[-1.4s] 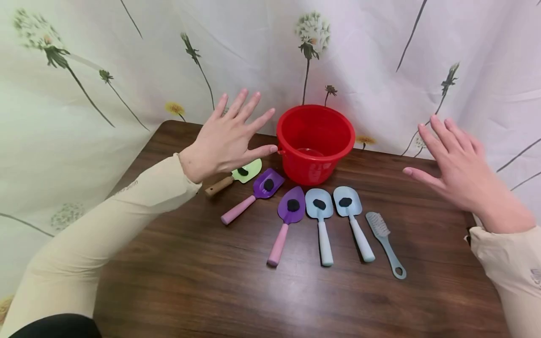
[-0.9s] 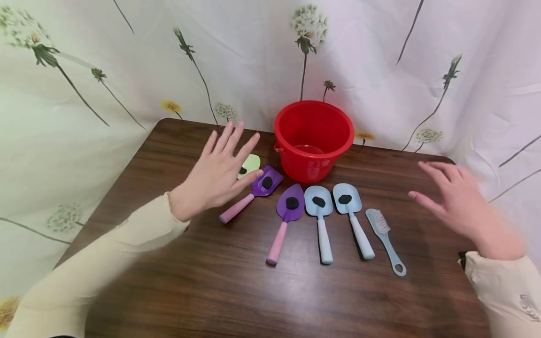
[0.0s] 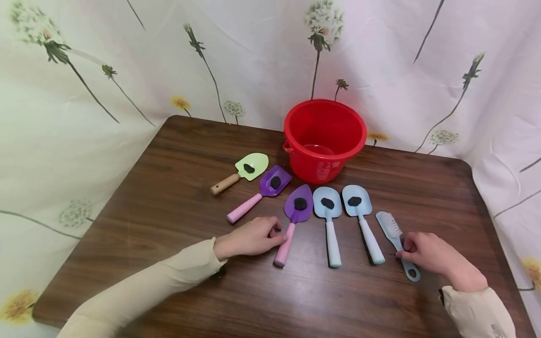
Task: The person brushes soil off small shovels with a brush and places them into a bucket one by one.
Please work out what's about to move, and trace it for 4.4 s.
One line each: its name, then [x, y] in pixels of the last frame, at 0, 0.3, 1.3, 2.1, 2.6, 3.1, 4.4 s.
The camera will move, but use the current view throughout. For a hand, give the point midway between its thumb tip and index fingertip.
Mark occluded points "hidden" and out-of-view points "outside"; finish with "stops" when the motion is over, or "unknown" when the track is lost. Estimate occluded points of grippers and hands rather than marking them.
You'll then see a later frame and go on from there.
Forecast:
light blue brush: [398, 245] [400, 244] [406, 230] [408, 208] [381, 201] [335, 214] [315, 210]
left hand: [273, 233] [276, 236] [277, 235] [279, 238] [279, 236] [281, 238] [278, 250]
right hand: [391, 253] [393, 251] [394, 236] [398, 214] [371, 203] [325, 216] [305, 212]

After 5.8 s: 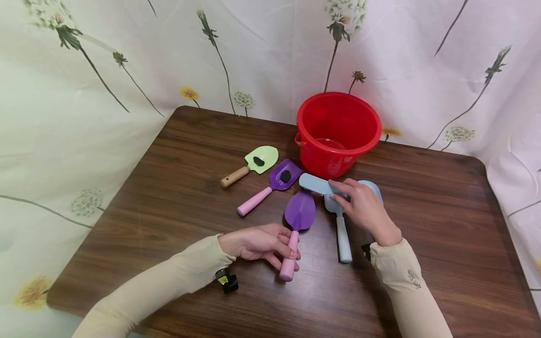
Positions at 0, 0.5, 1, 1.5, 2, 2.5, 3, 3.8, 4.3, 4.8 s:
light blue brush: [331, 190] [335, 183] [330, 189] [323, 213] [327, 204] [335, 191] [321, 214] [324, 213] [329, 205] [336, 198]
right hand: [318, 192] [322, 184] [319, 192] [313, 217] [318, 209] [328, 198] [311, 221] [314, 221] [320, 215] [329, 206]

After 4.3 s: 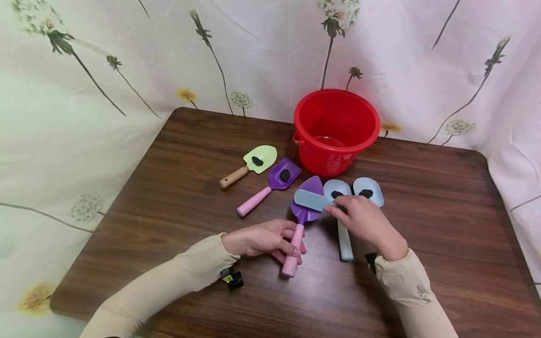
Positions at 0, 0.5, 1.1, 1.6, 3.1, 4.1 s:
light blue brush: [328, 204] [335, 196] [343, 188] [325, 212] [328, 197] [328, 200]
right hand: [320, 214] [329, 205] [334, 197] [316, 220] [319, 206] [320, 210]

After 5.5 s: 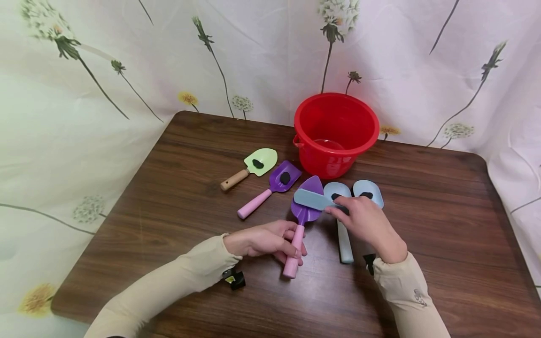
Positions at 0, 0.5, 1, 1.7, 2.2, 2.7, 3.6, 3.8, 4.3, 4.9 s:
light blue brush: [328, 204] [339, 189] [324, 213] [330, 197] [338, 185] [322, 210] [332, 191] [338, 186] [327, 200] [324, 206]
right hand: [320, 214] [328, 196] [313, 219] [321, 205] [329, 192] [313, 217] [324, 198] [328, 195] [318, 210] [315, 216]

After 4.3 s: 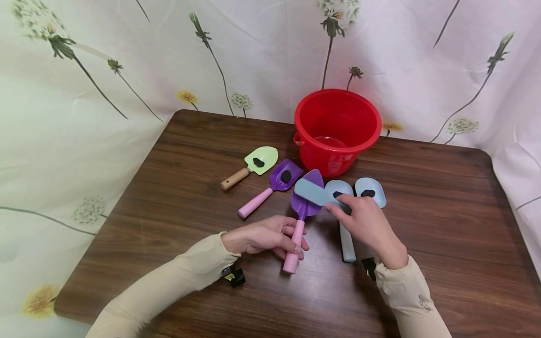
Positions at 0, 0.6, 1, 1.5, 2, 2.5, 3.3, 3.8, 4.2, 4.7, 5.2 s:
light blue brush: [328, 199] [325, 205] [332, 192] [339, 185] [323, 209] [327, 204] [340, 186] [325, 207] [328, 206] [337, 192] [339, 189]
right hand: [319, 209] [317, 215] [323, 200] [330, 192] [316, 219] [320, 214] [330, 192] [318, 215] [320, 216] [328, 198] [330, 198]

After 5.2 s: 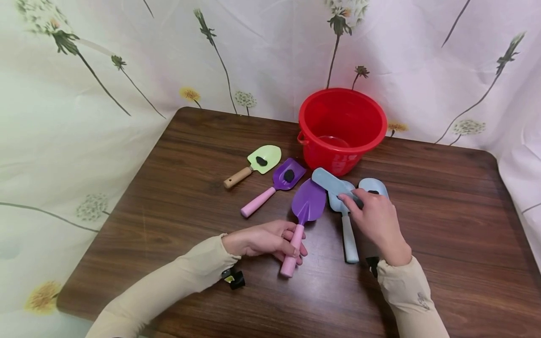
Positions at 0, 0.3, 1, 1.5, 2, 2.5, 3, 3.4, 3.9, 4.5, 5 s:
light blue brush: [343, 190] [328, 209] [332, 204] [344, 190] [342, 193] [333, 208] [338, 198] [348, 187] [333, 207] [331, 210] [340, 194]
right hand: [334, 198] [320, 217] [325, 214] [336, 199] [333, 200] [324, 214] [329, 202] [338, 191] [323, 210] [319, 215] [331, 200]

